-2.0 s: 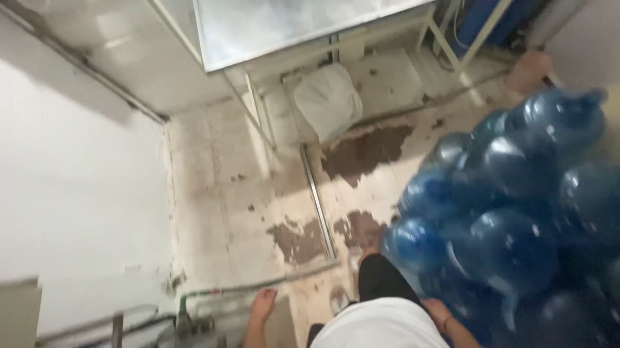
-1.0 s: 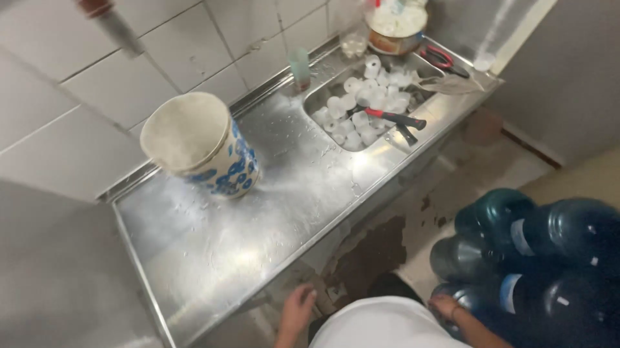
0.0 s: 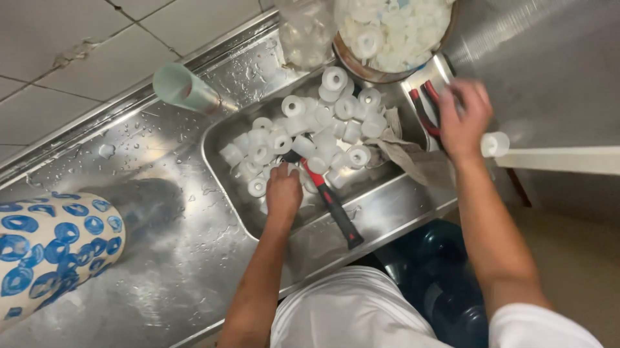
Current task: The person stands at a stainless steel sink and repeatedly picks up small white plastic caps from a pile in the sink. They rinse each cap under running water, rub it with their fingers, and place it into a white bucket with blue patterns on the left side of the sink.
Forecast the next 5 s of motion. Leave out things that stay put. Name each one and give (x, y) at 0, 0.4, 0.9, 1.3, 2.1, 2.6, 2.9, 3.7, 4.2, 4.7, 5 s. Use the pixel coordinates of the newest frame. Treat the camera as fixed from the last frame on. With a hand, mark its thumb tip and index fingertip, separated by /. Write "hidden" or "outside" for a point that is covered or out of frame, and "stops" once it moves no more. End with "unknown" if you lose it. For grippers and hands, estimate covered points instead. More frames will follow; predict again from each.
translucent white plastic cap: hidden (295, 170) (298, 198) (267, 246) (34, 321) outside stops
translucent white plastic cap: hidden hidden hidden hidden hidden hidden hidden (290, 230) (273, 232) (209, 290) (151, 336)
left hand: (295, 182)/(295, 176) (305, 178)/(290, 169) (276, 201)/(285, 189) (252, 245)/(261, 254) outside (227, 237)/(214, 223) (280, 180)/(281, 171) (275, 227)/(290, 230) (267, 218)/(284, 229) (208, 275)/(221, 285) (168, 339)/(147, 330)
right hand: (442, 94)/(443, 88) (422, 29)/(420, 24) (309, 207)/(306, 200) (235, 285)/(220, 257) (224, 306)/(221, 289) (291, 270)/(287, 259) (365, 227)/(362, 216) (432, 19)/(429, 5) (271, 251)/(275, 246) (203, 303)/(200, 284) (206, 308)/(189, 280)

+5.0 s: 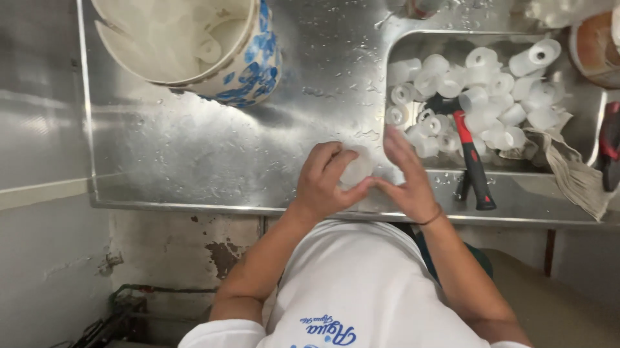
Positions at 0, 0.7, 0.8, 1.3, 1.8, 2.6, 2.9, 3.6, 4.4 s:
translucent white plastic cap: (356, 167) (323, 101) (349, 114) (380, 182) (402, 187) (416, 179) (425, 175) (412, 159) (378, 181)
white ring-shaped cap liner: hidden hidden hidden hidden hidden hidden hidden (435, 161) (380, 181)
left hand: (372, 177)/(355, 160) (355, 117)/(294, 137) (373, 129)/(321, 147) (388, 197)/(363, 185) (402, 198)/(399, 185) (424, 191)/(414, 179) (431, 184)/(424, 172) (417, 171)/(405, 153) (384, 195)/(372, 176)
right hand: (372, 180)/(385, 144) (439, 187)/(447, 163) (446, 185)/(454, 162) (426, 190)/(428, 173) (569, 129)/(570, 117) outside (531, 130)/(525, 122) (447, 153)/(447, 154) (385, 181)/(382, 166)

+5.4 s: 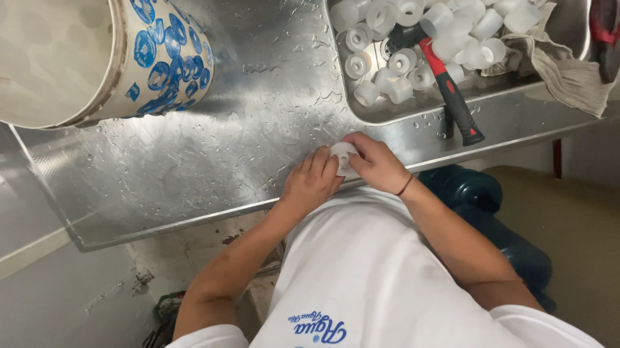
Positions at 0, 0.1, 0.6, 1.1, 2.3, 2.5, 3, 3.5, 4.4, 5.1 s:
translucent white plastic cap: (344, 159) (346, 159) (345, 160) (361, 165) (356, 168) (361, 170) (369, 180) (366, 184) (369, 183) (365, 186)
white ring-shaped cap liner: (344, 159) (346, 159) (345, 160) (361, 165) (356, 168) (361, 171) (369, 181) (366, 185) hidden hidden
left hand: (345, 169)/(334, 155) (346, 172)/(336, 156) (356, 176)/(353, 155) (366, 179)/(356, 177) (359, 179)/(348, 161) (368, 181)/(352, 169) (374, 195)/(361, 179) (373, 198)/(363, 181) (364, 200)/(360, 176) (368, 206)/(362, 180)
right hand: (352, 155)/(340, 140) (355, 162)/(338, 142) (357, 164)/(340, 144) (367, 162)/(356, 141) (433, 156)/(442, 169) (405, 156)/(407, 135) (371, 174)/(373, 168) (365, 176)/(372, 173) (381, 176)/(374, 162) (367, 176)/(375, 180)

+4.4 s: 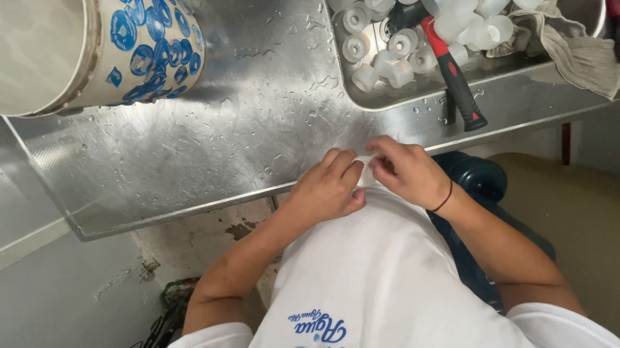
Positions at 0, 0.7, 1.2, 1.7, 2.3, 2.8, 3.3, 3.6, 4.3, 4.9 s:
translucent white plastic cap: (365, 171) (361, 174) (361, 170) (354, 150) (341, 141) (338, 139) (348, 139) (370, 143) (367, 150) (376, 131)
white ring-shaped cap liner: hidden hidden (360, 172) (357, 149) (344, 140) hidden hidden hidden hidden hidden
left hand: (359, 189)/(356, 165) (363, 195)/(357, 169) (358, 191)/(352, 167) (360, 163)/(354, 147) (350, 153)/(344, 137) (352, 151)/(350, 132) (362, 149)/(366, 130) (381, 157)/(383, 137) (378, 167)/(359, 157) (383, 143)/(365, 121)
right hand: (377, 164)/(370, 150) (363, 164)/(371, 168) (401, 141)/(394, 136) (400, 145)/(408, 140) (397, 149)/(393, 140) (445, 168)/(444, 165) (442, 185)/(444, 184) (411, 178)/(402, 159) (374, 143)/(364, 130) (424, 148)/(406, 127)

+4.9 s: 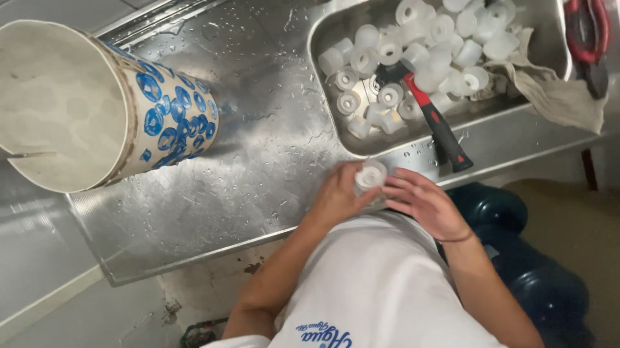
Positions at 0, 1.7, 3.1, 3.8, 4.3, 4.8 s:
translucent white plastic cap: (370, 177) outside stops
translucent white plastic cap: (346, 79) (364, 66) (312, 190) outside hidden hidden
translucent white plastic cap: hidden hidden hidden hidden (386, 50) (380, 113)
left hand: (375, 189)/(357, 170) (364, 70)/(352, 46) (316, 180)/(321, 192) (123, 190)/(49, 198) (400, 57)/(374, 46) (391, 122)/(369, 108)

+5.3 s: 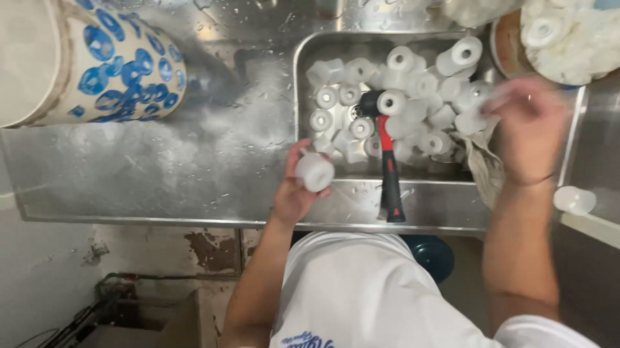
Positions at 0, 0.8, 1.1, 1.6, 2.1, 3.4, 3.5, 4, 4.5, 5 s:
translucent white plastic cap: (315, 172) (236, 213) (129, 221) hidden hidden hidden hidden hidden hidden hidden
translucent white plastic cap: hidden hidden hidden hidden hidden (308, 195) (290, 189) (164, 221) outside hidden
left hand: (303, 179)/(308, 144) (237, 200)/(254, 171) (151, 236)/(99, 190) (256, 126)/(250, 113) (342, 107)/(343, 106) (316, 168)/(320, 183) (296, 173)/(305, 185) (194, 234)/(144, 204) outside (355, 106)/(349, 84)
right hand: (493, 102)/(500, 91) (226, 225)/(224, 206) (244, 223)/(239, 203) (334, 224)/(331, 213) (459, 185)/(456, 176) (300, 204)/(306, 174) (280, 203)/(284, 181) (234, 206)/(238, 180) (306, 221)/(304, 212) (406, 213)/(404, 202)

